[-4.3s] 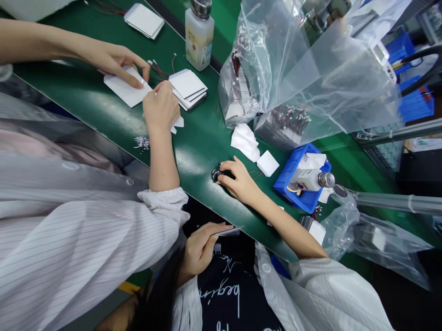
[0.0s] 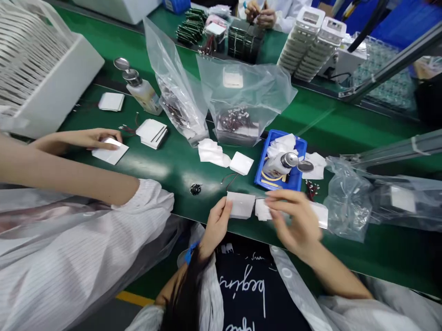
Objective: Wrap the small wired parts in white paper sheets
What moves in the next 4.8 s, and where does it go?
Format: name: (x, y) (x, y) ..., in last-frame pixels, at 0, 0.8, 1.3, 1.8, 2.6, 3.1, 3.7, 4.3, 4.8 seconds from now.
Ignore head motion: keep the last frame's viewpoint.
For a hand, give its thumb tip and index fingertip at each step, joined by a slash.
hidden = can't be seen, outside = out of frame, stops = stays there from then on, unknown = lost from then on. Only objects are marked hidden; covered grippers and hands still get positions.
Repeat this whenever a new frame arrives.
white square panel with wire: (240, 205) (244, 222) stops
small folded white cloth: (263, 210) (262, 209) (273, 210) (261, 215) (255, 206) (253, 205) (268, 214) (261, 230) (264, 224)
left hand: (231, 200)/(237, 206) (243, 219)/(248, 205) (242, 214)/(246, 201) (242, 214)/(244, 202) (242, 213)/(242, 210) stops
right hand: (266, 211)/(263, 202) (266, 206)/(262, 201) (267, 206)/(267, 207) (259, 216)/(254, 214) (251, 206)/(247, 207) (251, 205)/(247, 207) (263, 213)/(261, 214) (258, 228)/(255, 230) (259, 223)/(256, 224)

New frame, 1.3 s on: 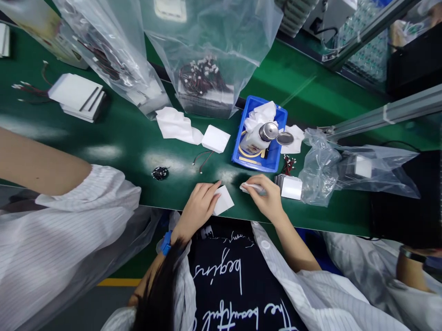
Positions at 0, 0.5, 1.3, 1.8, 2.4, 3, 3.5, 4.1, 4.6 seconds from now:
small folded white cloth: (251, 188) (239, 194) (232, 186) (230, 185) (246, 193) (239, 209) (242, 203) (238, 208) (256, 202)
left hand: (219, 196)/(223, 181) (219, 195)/(221, 183) (219, 195)/(220, 191) stops
right hand: (245, 185)/(245, 186) (237, 196)/(232, 194) (229, 186)/(225, 188) (229, 185)/(225, 188) (241, 192)/(239, 194) (236, 208)/(233, 209) (237, 203)/(234, 204) (239, 208)/(234, 209) (254, 203)/(248, 205)

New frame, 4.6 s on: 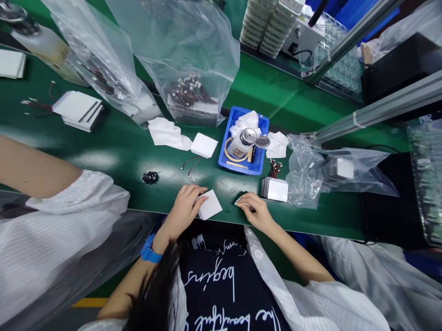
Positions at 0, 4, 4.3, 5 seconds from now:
white square panel with wire: (209, 204) (203, 144) stops
white square panel with wire: (278, 190) (289, 188) (292, 191) (320, 184)
right hand: (241, 203)/(235, 206) (291, 203)/(290, 201) (290, 205)/(289, 203) (319, 187)/(318, 179)

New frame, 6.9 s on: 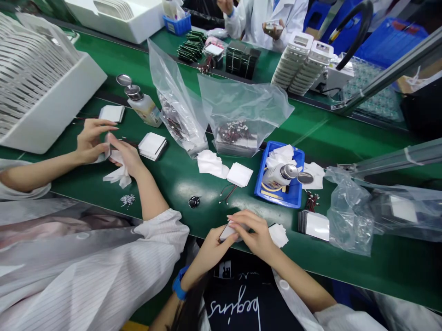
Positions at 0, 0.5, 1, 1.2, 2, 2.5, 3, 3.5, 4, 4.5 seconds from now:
white square panel with wire: (229, 233) (234, 233) (237, 230) (235, 231) (233, 229) (236, 231) (233, 224) (235, 222) (236, 224) (239, 230)
left hand: (239, 233)/(236, 241) (243, 230)/(239, 239) (239, 229)/(240, 238) (237, 228)/(238, 238) (237, 226)/(238, 237) (238, 228)/(237, 239) (235, 224)/(240, 229) (238, 224)/(238, 215) (233, 217)/(238, 222) (237, 222)/(239, 231)
right hand: (233, 224)/(226, 219) (238, 224)/(229, 221) (236, 218)/(234, 219) (238, 219)/(233, 221) (235, 220)/(227, 213) (237, 218)/(232, 219) (236, 219)/(231, 220) (239, 223)/(235, 214) (252, 223)/(242, 221) (239, 217)/(232, 215)

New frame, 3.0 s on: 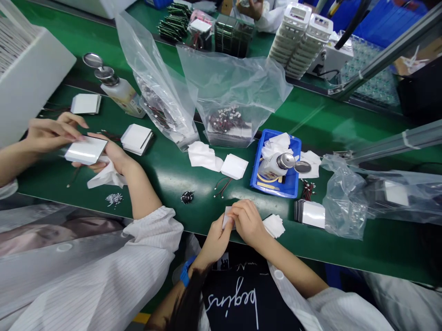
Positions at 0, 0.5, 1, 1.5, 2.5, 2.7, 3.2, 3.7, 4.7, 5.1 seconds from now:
left hand: (232, 218)/(237, 222) (234, 217)/(234, 208) (228, 211)/(234, 215) (233, 215)/(235, 224) (234, 215)/(237, 221) (234, 215)/(238, 218) (233, 215)/(238, 217) (233, 216)/(238, 217) (232, 216)/(241, 206) (231, 219)/(240, 206)
right hand: (232, 213)/(227, 214) (235, 217)/(230, 207) (249, 217)/(238, 215) (234, 210)/(227, 209) (236, 208)/(230, 208) (234, 209)/(230, 209) (234, 209)/(230, 210) (234, 211)/(229, 211) (235, 213)/(236, 213) (231, 215)/(234, 218)

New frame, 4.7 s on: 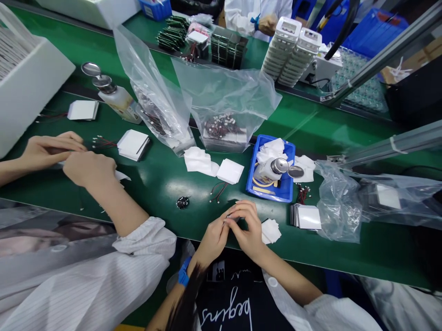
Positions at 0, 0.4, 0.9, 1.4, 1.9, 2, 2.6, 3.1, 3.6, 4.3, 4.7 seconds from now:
white square panel with wire: (229, 218) (229, 222) (229, 222) (229, 223) (230, 220) (229, 218) (223, 215) (220, 214) (221, 214) (222, 216) (217, 222)
left hand: (228, 221)/(237, 211) (227, 224)/(236, 211) (227, 226)/(234, 212) (226, 227)/(234, 216) (225, 226)/(233, 212) (224, 224)/(232, 211) (215, 215)/(222, 206) (213, 215)/(220, 205) (213, 214)/(220, 205) (214, 217)/(222, 209) (207, 224)/(214, 217)
right hand: (230, 218)/(231, 218) (226, 221)/(229, 223) (231, 221)/(228, 227) (233, 221)/(231, 228) (242, 219)/(239, 225) (247, 215)/(246, 220) (263, 207)/(263, 209) (232, 212)/(235, 207) (246, 206)/(242, 209) (253, 200)/(252, 206) (263, 200)/(260, 201)

